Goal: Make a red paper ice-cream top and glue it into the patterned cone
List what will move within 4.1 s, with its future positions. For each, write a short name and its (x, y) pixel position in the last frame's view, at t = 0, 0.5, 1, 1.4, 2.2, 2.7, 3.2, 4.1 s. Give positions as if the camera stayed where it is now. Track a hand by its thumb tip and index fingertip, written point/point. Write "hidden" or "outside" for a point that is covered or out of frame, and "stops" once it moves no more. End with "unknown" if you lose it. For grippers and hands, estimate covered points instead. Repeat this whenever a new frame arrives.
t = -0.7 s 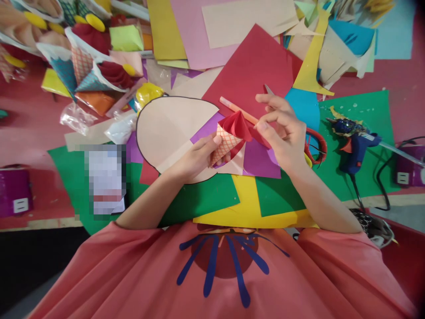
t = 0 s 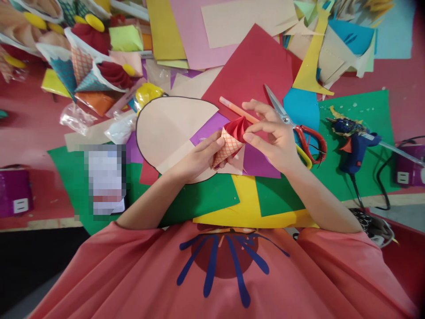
left hand: (228, 134)/(231, 148) (229, 134)/(235, 154) (229, 131)/(233, 152) (223, 126)/(233, 144) (229, 138)/(238, 153) (228, 133)/(236, 154) (225, 126)/(237, 150) (237, 160)/(235, 108)
right hand: (243, 136)/(242, 139) (241, 137)/(239, 141) (241, 139)/(240, 144) (252, 128)/(247, 128) (245, 136)/(241, 141) (241, 138)/(242, 143) (250, 126)/(242, 115) (231, 152)/(228, 129)

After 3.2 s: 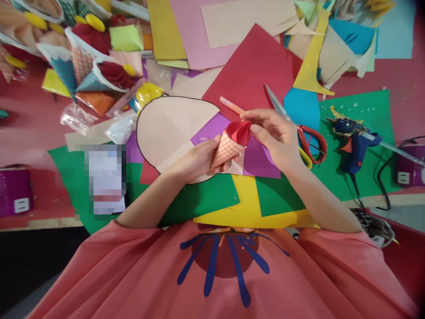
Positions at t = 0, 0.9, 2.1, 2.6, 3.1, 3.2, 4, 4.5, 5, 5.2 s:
patterned paper cone with red pleated top: (231, 144) (237, 140) (224, 149) (249, 136) (236, 136) (236, 137) (238, 141) (237, 138) (230, 140) (229, 140)
left hand: (226, 126)/(238, 150) (238, 160)/(235, 108) unknown
right hand: (250, 126)/(242, 115) (231, 152)/(229, 129) (224, 166)/(217, 144) (237, 145)/(238, 123) unknown

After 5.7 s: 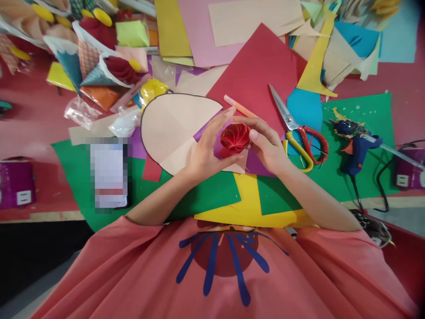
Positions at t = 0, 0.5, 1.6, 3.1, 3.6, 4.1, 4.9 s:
patterned paper cone with red pleated top: (235, 138) (235, 144) (235, 146) (231, 145) stops
left hand: (242, 158)/(231, 117) (240, 155)/(236, 123) (232, 149)/(245, 135) (240, 139)/(239, 144) (243, 145)/(236, 145) (237, 139)/(239, 147) (236, 134)/(234, 146)
right hand: (246, 130)/(234, 121) (245, 133)/(237, 125) (246, 139)/(240, 140) (243, 146)/(245, 152) (241, 144)/(244, 152) stops

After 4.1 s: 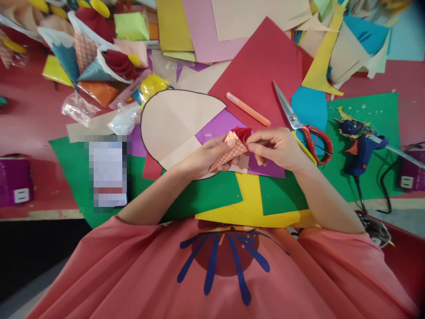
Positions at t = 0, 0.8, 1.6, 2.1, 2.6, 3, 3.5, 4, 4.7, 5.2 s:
patterned paper cone with red pleated top: (233, 145) (232, 144) (229, 136) (233, 138) (234, 142) stops
left hand: (240, 138)/(241, 146) (239, 133)/(237, 145) (242, 145)/(238, 147) (244, 149)/(239, 138) (249, 152)/(240, 144) (247, 151)/(240, 144) (246, 156)/(240, 142) (244, 159)/(234, 129) (241, 160)/(236, 126) (238, 151)/(236, 126)
right hand: (246, 147)/(247, 150) (245, 146)/(244, 152) (249, 136)/(244, 139) (260, 117)/(264, 131) (246, 140)/(246, 137) (245, 142)/(243, 138) (247, 145)/(251, 148) (251, 144)/(250, 130) (238, 165)/(237, 129) (246, 153)/(242, 130)

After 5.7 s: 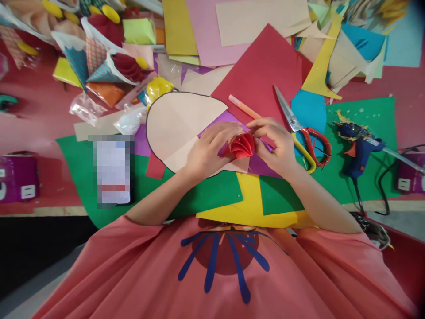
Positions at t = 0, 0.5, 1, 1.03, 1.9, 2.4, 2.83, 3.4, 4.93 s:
patterned paper cone with red pleated top: (241, 146) (239, 142) (241, 144) (242, 144) (239, 142) (240, 137) (240, 140) (236, 132) (205, 101)
left hand: (238, 150)/(244, 132) (243, 161)/(236, 129) (245, 151)/(240, 138) (244, 149)/(240, 138) (239, 140)/(236, 137) (238, 134)/(233, 135) (244, 142)/(237, 139) (238, 144)/(232, 120) (158, 99)/(159, 68)
right hand: (254, 139)/(251, 143) (258, 139)/(248, 134) (243, 144)/(238, 130) (244, 143)/(238, 130) (240, 146)/(235, 124) (243, 143)/(243, 119) (240, 148)/(245, 121) (249, 136)/(252, 125) (249, 130)/(252, 118)

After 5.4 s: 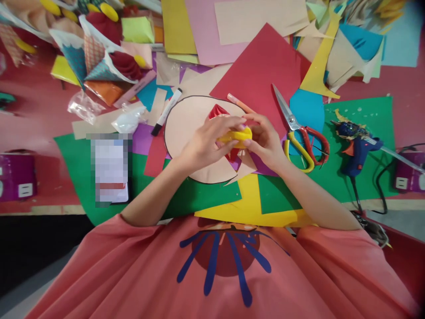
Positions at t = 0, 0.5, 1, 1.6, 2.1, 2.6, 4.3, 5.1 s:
plastic bag of yellow clay: (236, 136) (261, 107) (241, 125) (236, 129) (230, 132) (231, 133) (232, 137) (145, 95)
beige paper oval with black outline: (195, 133) (193, 126) (183, 124) stops
small piece of yellow clay: hidden hidden hidden hidden hidden hidden (252, 139) (274, 130)
left hand: (238, 140)/(243, 122) (233, 142)/(226, 147) (234, 133)/(229, 133) (236, 141)/(234, 125) (231, 139)/(232, 125) (234, 136)/(232, 129) (235, 141)/(232, 134) (127, 75)/(145, 83)
right hand: (243, 139)/(242, 122) (267, 115)/(271, 109) (238, 145)/(240, 124) (244, 140)/(242, 127) (245, 138)/(248, 130) (241, 141)/(242, 133) (239, 145)/(240, 143) (281, 102)/(271, 135)

